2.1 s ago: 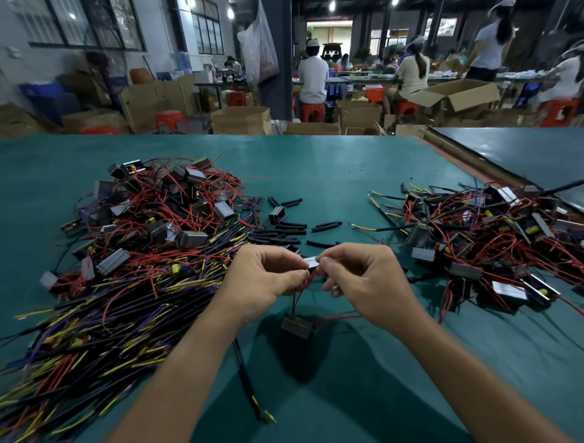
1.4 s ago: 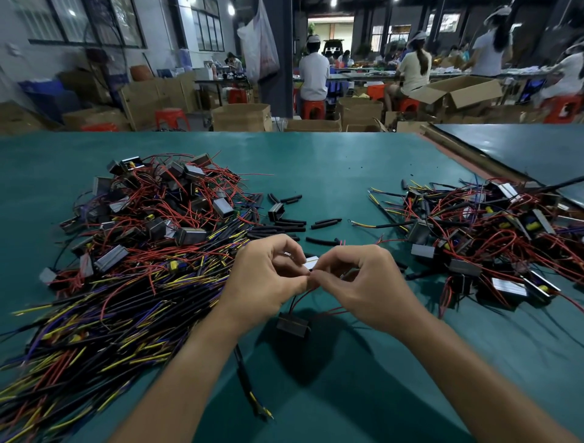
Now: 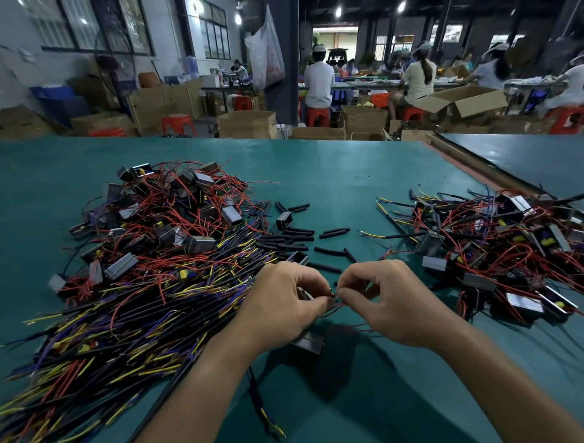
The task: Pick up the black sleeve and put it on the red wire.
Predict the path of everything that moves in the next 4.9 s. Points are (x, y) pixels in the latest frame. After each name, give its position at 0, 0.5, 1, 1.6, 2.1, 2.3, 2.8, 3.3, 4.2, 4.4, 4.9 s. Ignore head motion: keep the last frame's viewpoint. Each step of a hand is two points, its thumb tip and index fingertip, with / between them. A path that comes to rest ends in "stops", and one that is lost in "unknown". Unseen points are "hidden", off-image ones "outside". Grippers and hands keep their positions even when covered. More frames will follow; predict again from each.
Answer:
metal module with red and black wires: (308, 343) (328, 350) (323, 352) (324, 351) (323, 350) (323, 350) (326, 349) (332, 360) (337, 354) stops
short black sleeve: hidden hidden hidden (292, 230) (298, 249) (317, 222) (348, 266) (347, 271) (353, 258) (357, 252) (365, 248)
left hand: (331, 299)/(330, 299) (328, 281)/(325, 286) (336, 286)/(324, 289) (322, 278)/(321, 283) (307, 292)/(312, 293) (318, 287)/(315, 284) (325, 291)/(322, 291) (329, 302)/(331, 298) (341, 291)/(341, 294) (340, 293)/(342, 291) (329, 279)/(338, 284)
right hand: (337, 289)/(341, 301) (342, 272)/(339, 274) (295, 236)/(285, 240) (299, 238)/(297, 231) (305, 247)/(298, 249) (316, 231)/(318, 223) (342, 266)/(343, 276) (339, 276)/(344, 286) (348, 249)/(353, 265) (353, 242)/(359, 261) (361, 239)/(361, 253)

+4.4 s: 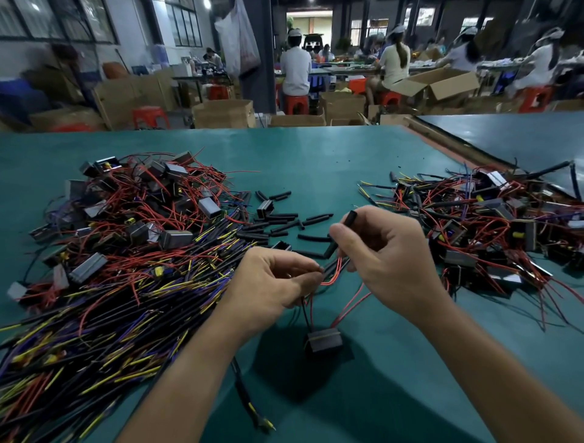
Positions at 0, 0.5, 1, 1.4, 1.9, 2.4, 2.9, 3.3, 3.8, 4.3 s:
short black sleeve: (339, 235) (347, 231) (339, 240) (347, 233) (345, 234) (342, 237) (339, 241) (336, 251) (335, 254) (328, 263)
left hand: (324, 278)/(326, 276) (313, 265)/(322, 269) (318, 267)/(324, 271) (316, 263)/(329, 263) (315, 263)/(327, 258) (318, 265)/(328, 265) (318, 266)/(327, 267) (324, 300)/(320, 270) (322, 303)/(324, 294) (317, 314)/(317, 288)
right hand: (334, 225)/(341, 244) (343, 221)/(343, 235) (334, 232)/(338, 243) (341, 225)/(344, 236) (341, 226)/(342, 238) (337, 231)/(338, 241) (335, 233)/(337, 243) (328, 242)/(336, 258) (320, 244)/(341, 264) (310, 257)/(335, 274)

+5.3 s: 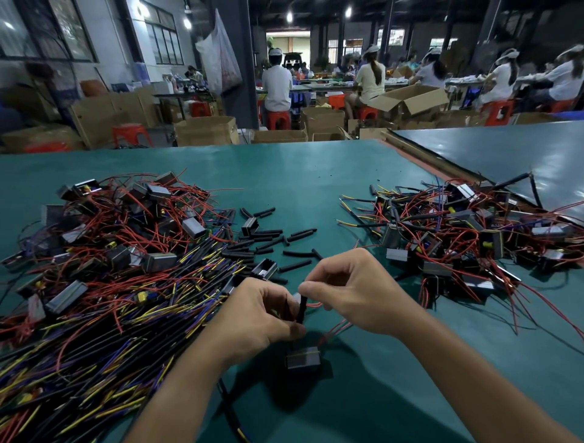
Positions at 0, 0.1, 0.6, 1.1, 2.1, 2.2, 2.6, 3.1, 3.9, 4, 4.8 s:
metal module with red and black wires: (303, 359) (303, 357) (299, 353) (298, 351) (302, 348) (303, 347) (302, 346) (297, 344) (296, 343) (296, 344) (297, 349)
left hand: (306, 333)/(300, 325) (307, 336)/(299, 329) (317, 320)/(302, 323) (304, 324)/(293, 325) (307, 325)/(292, 322) (306, 323)/(292, 322) (296, 304)/(290, 314) (289, 294)/(288, 314) (287, 296)/(291, 303) stops
right hand: (297, 287)/(305, 297) (299, 288)/(309, 298) (309, 267)/(317, 286) (278, 241)/(270, 239) (331, 248)/(328, 250) (332, 245)/(329, 250) (333, 247)/(334, 255) (329, 252)/(334, 245) (328, 250)/(328, 253) (327, 252)/(323, 254) (287, 242)/(291, 243)

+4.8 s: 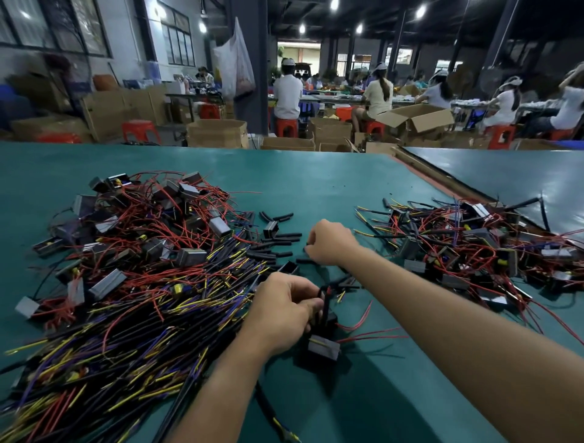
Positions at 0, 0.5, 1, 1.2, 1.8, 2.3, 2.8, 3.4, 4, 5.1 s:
short black sleeve: hidden (327, 280) (347, 259) (344, 262) hidden hidden hidden hidden hidden hidden
short black sleeve: (308, 261) (308, 261) (308, 261) (308, 261) (308, 261) hidden hidden (336, 272) (331, 273) (322, 294)
left hand: (315, 299)/(321, 306) (313, 300)/(313, 303) (323, 296)/(327, 294) (326, 297)/(331, 295) (325, 294)/(329, 296) (323, 291)/(327, 294) (318, 290)/(321, 294) (321, 291)/(324, 290) (321, 292)/(326, 290) (324, 309)/(323, 302)
right hand: (310, 246)/(312, 248) (339, 280)/(331, 277) (346, 253)/(353, 258) (343, 257)/(344, 260) (325, 251)/(327, 254) (302, 246)/(300, 240) (291, 245)/(293, 247) (336, 271)/(339, 268) (332, 275)/(338, 271) (324, 292)/(328, 290)

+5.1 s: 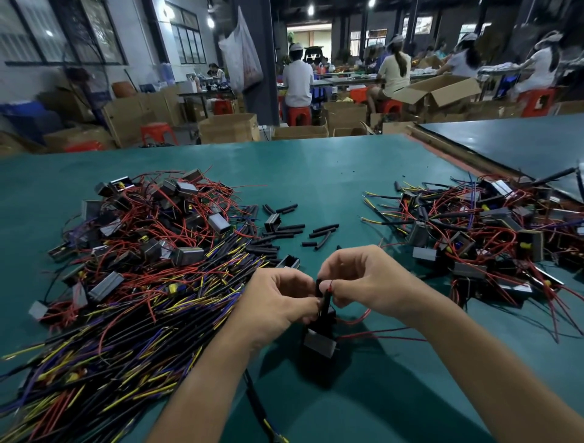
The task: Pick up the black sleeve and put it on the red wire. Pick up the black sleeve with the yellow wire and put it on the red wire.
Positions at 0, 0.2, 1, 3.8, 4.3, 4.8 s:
black-sleeved cable with yellow and purple wires: hidden hidden hidden hidden (209, 159) (307, 183)
left hand: (321, 304)/(319, 296) (322, 302)/(322, 297) (327, 297)/(332, 295) unknown
right hand: (320, 286)/(322, 285) (323, 287)/(323, 289) (322, 280)/(322, 285) (187, 308)/(190, 303) (215, 158)/(212, 165) (300, 176)/(296, 160)

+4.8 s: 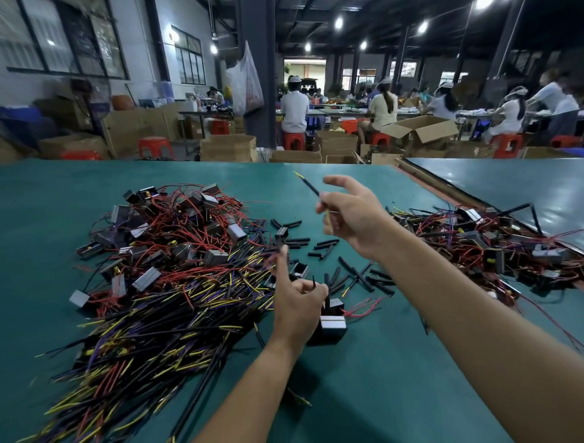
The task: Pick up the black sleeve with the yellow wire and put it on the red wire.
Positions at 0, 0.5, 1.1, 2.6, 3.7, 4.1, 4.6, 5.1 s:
metal module with red and black wires: (333, 325) (332, 325) (341, 330) stops
black-sleeved cable with yellow and purple wires: (325, 201) (384, 238) (374, 266) (381, 244) (366, 247) (367, 248) (369, 249) (373, 242)
left hand: (322, 288)/(294, 244) (328, 277)/(328, 281) (351, 296)/(345, 300) (345, 285)/(349, 282) (343, 283)/(344, 288) (345, 285)/(348, 288) stops
right hand: (321, 195)/(317, 182) (388, 233)/(378, 231) (366, 247)/(363, 238) (377, 237)/(371, 243) (353, 284)/(346, 270) (349, 280)/(347, 273) (352, 277)/(352, 273) (353, 272)/(353, 267)

